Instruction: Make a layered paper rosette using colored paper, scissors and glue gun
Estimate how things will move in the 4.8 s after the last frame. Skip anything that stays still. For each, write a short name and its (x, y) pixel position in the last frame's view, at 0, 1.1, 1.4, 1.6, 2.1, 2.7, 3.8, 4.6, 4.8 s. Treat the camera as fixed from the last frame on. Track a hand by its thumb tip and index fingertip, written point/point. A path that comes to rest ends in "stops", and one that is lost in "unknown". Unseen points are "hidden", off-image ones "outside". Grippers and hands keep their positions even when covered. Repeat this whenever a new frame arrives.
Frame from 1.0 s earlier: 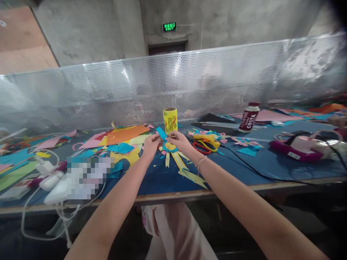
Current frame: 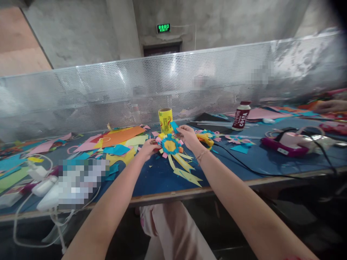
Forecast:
layered paper rosette with yellow tails: (170, 146) (159, 134) (147, 125) (143, 123) (152, 125) (155, 125) stops
small blue paper strip: (175, 127) (173, 126) (164, 133) (162, 137) (164, 137) (165, 138) hidden hidden hidden
left hand: (162, 147)/(160, 142) (154, 138)/(150, 133) (147, 132)/(142, 129) (142, 131)/(139, 131) (149, 132)/(145, 134) (152, 133)/(147, 136) stops
right hand: (175, 128)/(180, 130) (176, 128)/(180, 128) (169, 136)/(171, 134) (167, 139)/(170, 137) (166, 138)/(169, 138) (167, 139)/(170, 138) (168, 137)/(172, 136) stops

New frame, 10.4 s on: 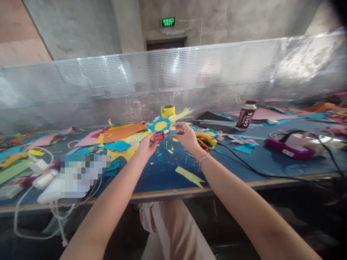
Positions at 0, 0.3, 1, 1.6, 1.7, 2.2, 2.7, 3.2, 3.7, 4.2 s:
layered paper rosette with yellow tails: (160, 126) (159, 125) (165, 124) (166, 125) (166, 125) (167, 124) (168, 124) (167, 125) (147, 118) (165, 134)
left hand: (155, 132)/(155, 131) (154, 130)/(153, 128) (160, 131)/(154, 129) (161, 131)/(154, 129) (161, 132)/(154, 128) (162, 132)/(156, 129) (164, 132)/(158, 128) (168, 136)/(163, 133) (145, 127)/(138, 125) (157, 138)/(154, 132)
right hand: (168, 135)/(172, 127) (167, 137)/(170, 131) (170, 132)/(171, 133) (170, 132)/(171, 126) (170, 132)/(171, 127) (170, 132)/(172, 129) (171, 131)/(173, 126) (169, 132)/(171, 128) (190, 117)/(184, 121) (181, 123)/(173, 126)

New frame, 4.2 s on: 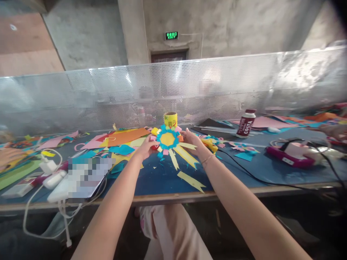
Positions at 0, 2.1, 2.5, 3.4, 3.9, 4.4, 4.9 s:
layered paper rosette with yellow tails: (168, 139) (169, 142) (165, 138) (160, 135) stops
small blue paper strip: hidden (165, 150) (167, 148) (163, 139) (167, 139) stops
yellow hot glue gun: (210, 145) (210, 145) (206, 144) (187, 124) (185, 128) stops
right hand: (183, 129)/(176, 132) (181, 137)/(181, 137) (196, 144)/(205, 142) (183, 131)/(192, 125) (182, 134)/(189, 127) (183, 134)/(189, 128) (186, 133)/(189, 130)

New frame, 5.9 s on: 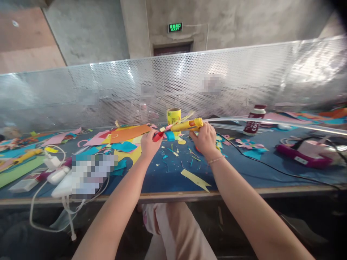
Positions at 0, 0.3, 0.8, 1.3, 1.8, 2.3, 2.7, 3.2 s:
layered paper rosette with yellow tails: (163, 131) (164, 130) (165, 134) (174, 140) (176, 143) stops
small blue paper strip: (170, 135) (169, 134) (158, 124) (171, 129) (174, 129) stops
yellow hot glue gun: (189, 125) (190, 125) (196, 121) (193, 120) stops
left hand: (162, 135)/(158, 135) (163, 135)/(159, 135) (163, 132)/(158, 131) (174, 137)/(169, 136) (177, 141)/(171, 138) stops
right hand: (191, 130)/(195, 128) (190, 129)/(195, 127) (190, 127)/(201, 120) unknown

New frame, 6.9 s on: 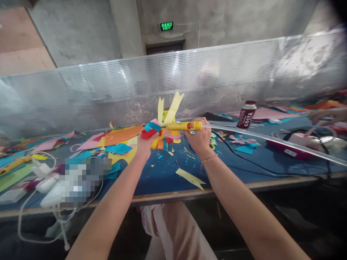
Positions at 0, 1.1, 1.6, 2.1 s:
layered paper rosette with yellow tails: (160, 133) (167, 142) stops
small blue paper strip: (152, 127) (165, 131) stops
yellow hot glue gun: (185, 126) (184, 118) (183, 119) (180, 120)
left hand: (159, 133)/(153, 129) (169, 139)/(164, 138) stops
right hand: (186, 126)/(188, 125) (170, 131)/(186, 117) (171, 131)/(182, 117) (173, 135)/(177, 122)

